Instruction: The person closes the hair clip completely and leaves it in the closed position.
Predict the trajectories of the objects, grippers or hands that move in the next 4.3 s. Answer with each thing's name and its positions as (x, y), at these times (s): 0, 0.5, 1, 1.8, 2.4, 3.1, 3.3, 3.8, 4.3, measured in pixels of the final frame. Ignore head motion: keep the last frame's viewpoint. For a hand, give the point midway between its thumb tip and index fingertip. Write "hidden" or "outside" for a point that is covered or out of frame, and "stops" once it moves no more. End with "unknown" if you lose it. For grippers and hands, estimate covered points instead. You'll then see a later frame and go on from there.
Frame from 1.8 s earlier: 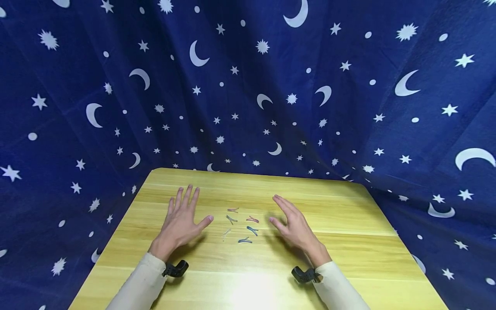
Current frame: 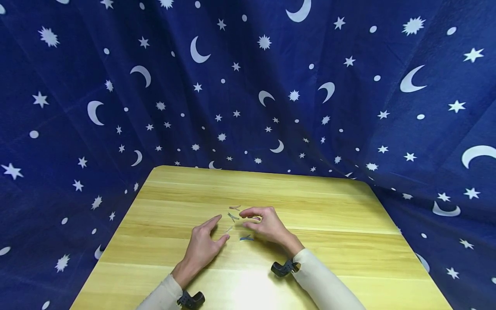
pale yellow snap hair clip: (230, 229) (230, 229) (230, 229) (228, 230) (232, 229) (237, 221) (237, 220) stops
left hand: (229, 229) (230, 231) (230, 233) (231, 234) (235, 232) (239, 223) (240, 222) (241, 219) (240, 218)
right hand: (246, 223) (240, 227) (236, 229) (234, 232) (240, 229) (246, 224) (247, 222) stops

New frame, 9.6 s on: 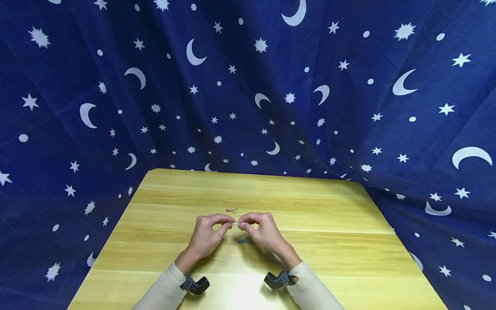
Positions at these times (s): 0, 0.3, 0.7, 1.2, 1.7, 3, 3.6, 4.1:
pale yellow snap hair clip: (236, 224) (235, 224) (235, 224) (233, 225) (230, 230) (216, 254) stops
left hand: (237, 225) (237, 225) (237, 225) (235, 227) (231, 231) (218, 256) (218, 259) (219, 252)
right hand: (243, 228) (242, 227) (242, 228) (240, 230) (236, 237) (223, 259) (224, 260) (227, 254)

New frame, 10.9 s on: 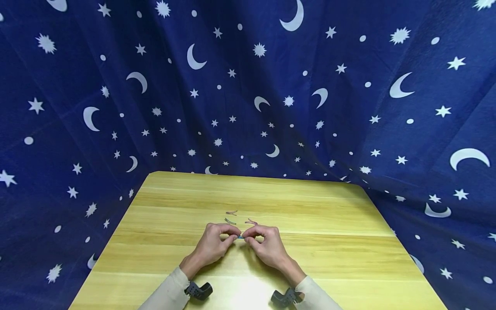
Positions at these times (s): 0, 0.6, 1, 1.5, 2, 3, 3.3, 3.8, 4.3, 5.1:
bright blue snap hair clip: (241, 238) (240, 239) (240, 238) (240, 239) (240, 241) (239, 257) (239, 261) (237, 263) (237, 259) (236, 258)
left hand: (244, 239) (244, 240) (244, 239) (243, 240) (243, 242) (243, 259) (243, 264) (240, 266) (241, 263) (242, 243)
right hand: (249, 241) (248, 243) (248, 242) (248, 242) (248, 246) (248, 261) (247, 265) (246, 268) (244, 266) (253, 247)

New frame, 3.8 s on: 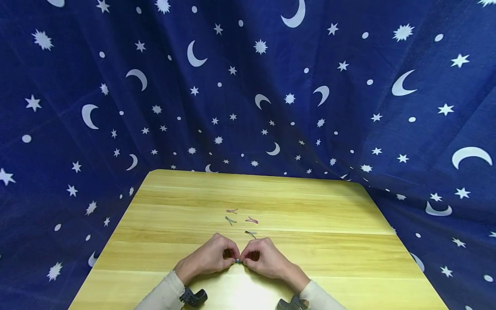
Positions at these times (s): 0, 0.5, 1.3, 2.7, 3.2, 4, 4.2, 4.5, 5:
left hand: (241, 264) (242, 262) (242, 241) (254, 233) stops
right hand: (246, 266) (245, 264) (253, 246) (257, 236) stops

